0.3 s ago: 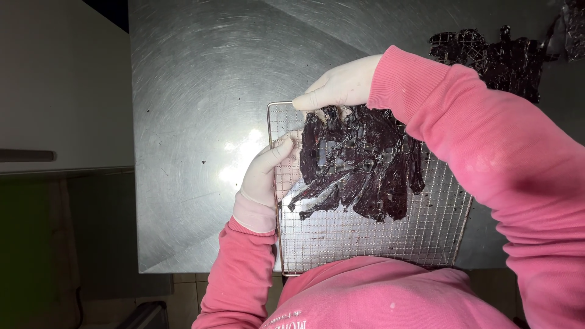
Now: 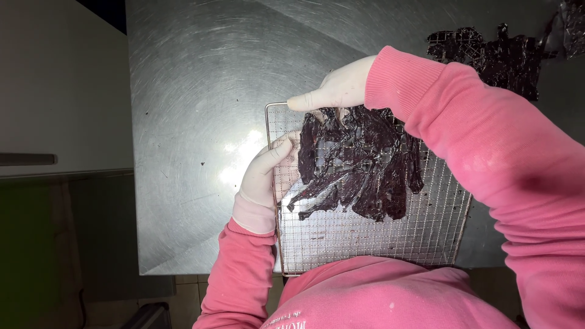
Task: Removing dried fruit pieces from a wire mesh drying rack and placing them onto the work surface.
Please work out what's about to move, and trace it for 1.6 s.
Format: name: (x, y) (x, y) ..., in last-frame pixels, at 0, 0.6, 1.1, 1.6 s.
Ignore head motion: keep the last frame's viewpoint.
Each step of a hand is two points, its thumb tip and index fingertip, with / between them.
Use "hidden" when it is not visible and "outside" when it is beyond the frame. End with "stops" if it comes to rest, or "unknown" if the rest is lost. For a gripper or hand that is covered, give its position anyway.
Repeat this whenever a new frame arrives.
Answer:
right hand: (288, 108)/(321, 117) (289, 105)/(317, 119) (335, 122)/(336, 111) (335, 107)/(335, 105)

